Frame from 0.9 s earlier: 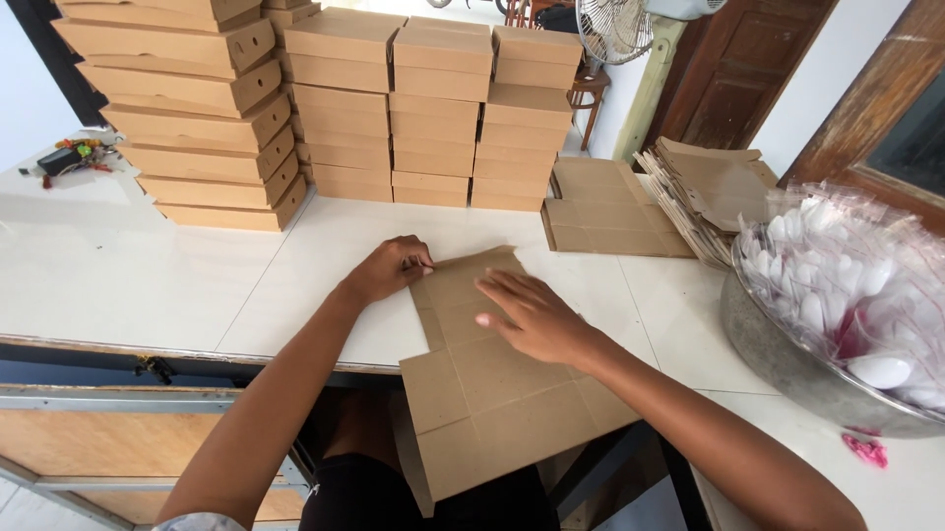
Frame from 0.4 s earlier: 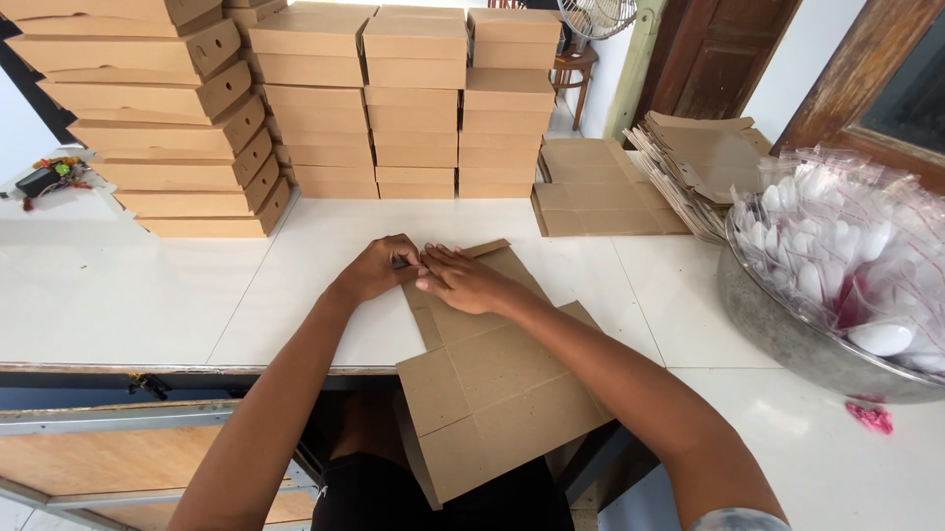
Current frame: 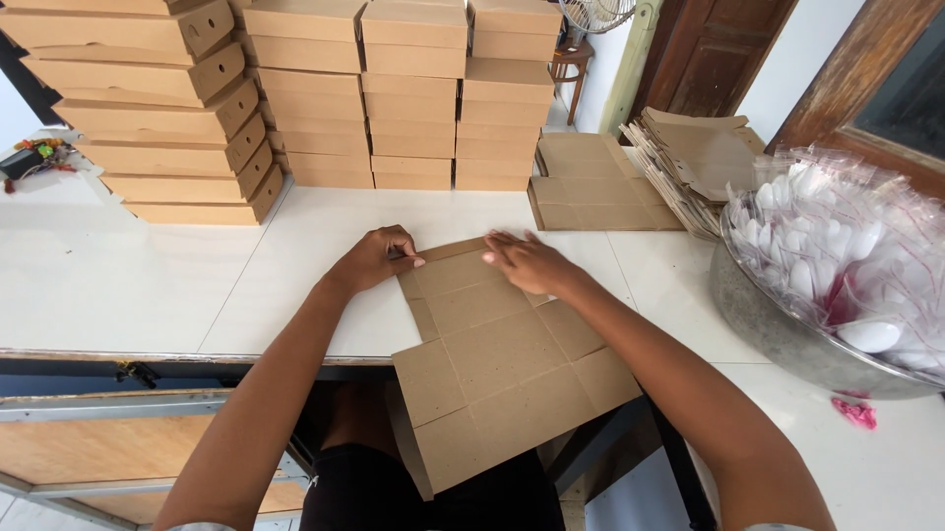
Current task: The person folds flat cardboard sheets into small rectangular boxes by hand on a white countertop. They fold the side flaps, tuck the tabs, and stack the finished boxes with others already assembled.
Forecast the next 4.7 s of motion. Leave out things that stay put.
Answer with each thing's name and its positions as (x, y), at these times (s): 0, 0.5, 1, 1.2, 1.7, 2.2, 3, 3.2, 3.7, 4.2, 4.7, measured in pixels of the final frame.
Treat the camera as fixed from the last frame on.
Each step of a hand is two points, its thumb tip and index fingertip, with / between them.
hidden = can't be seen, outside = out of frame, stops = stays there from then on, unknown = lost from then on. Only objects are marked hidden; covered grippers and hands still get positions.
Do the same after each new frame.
flat brown cardboard box blank: (495, 350) (491, 345) (469, 295) (468, 299) (464, 297) (466, 298) (463, 297) (462, 297) (461, 297) (465, 300) (485, 335)
left hand: (419, 266)/(412, 265) (446, 251)/(431, 248) (434, 250)/(434, 249) (438, 275)/(442, 265) (471, 262)/(464, 243) (484, 250)/(495, 233) (439, 269)/(435, 244) (445, 285)/(439, 244) (430, 259)/(434, 257) (395, 231)/(402, 213) (418, 255)/(415, 233)
right hand: (482, 253)/(485, 238) (492, 260)/(494, 234) (512, 240)/(506, 207) (487, 265)/(471, 243) (484, 274)/(466, 261) (494, 272)/(493, 284) (491, 270)/(477, 258) (482, 275)/(476, 247) (497, 261)/(484, 222) (469, 317)/(446, 288) (490, 365)/(463, 327)

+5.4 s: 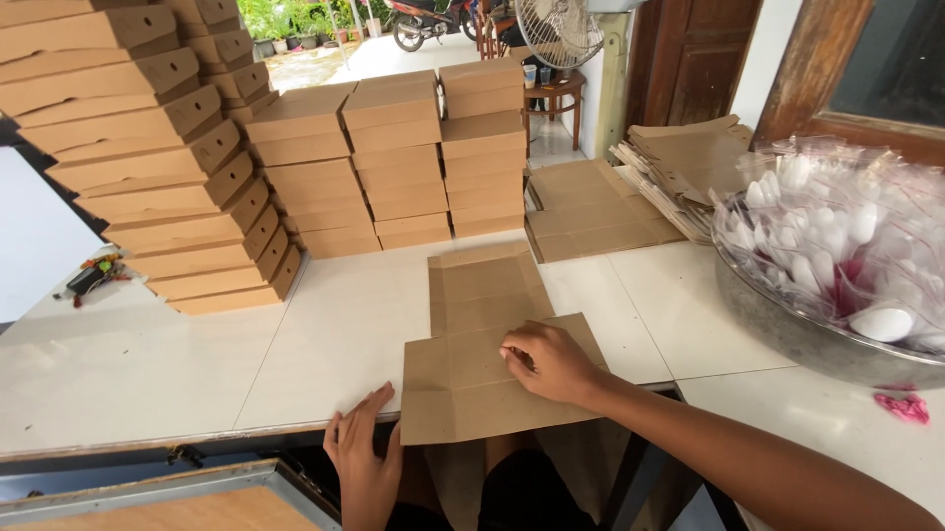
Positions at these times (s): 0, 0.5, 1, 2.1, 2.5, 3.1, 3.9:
flat brown cardboard box blank: (492, 347) (488, 338) (492, 332) (486, 330) (488, 327) (481, 328) (473, 324)
left hand: (398, 423)/(393, 391) (493, 447)/(489, 399) (456, 406)/(469, 385) (468, 411)/(475, 382) (470, 416)/(474, 380) (398, 412)/(399, 390) (425, 401)/(415, 380)
right hand: (506, 351)/(518, 363) (512, 367)/(495, 359) (485, 423)/(468, 373) (488, 422)/(469, 371) (487, 418)/(469, 369) (489, 408)/(466, 371) (494, 395)/(476, 367)

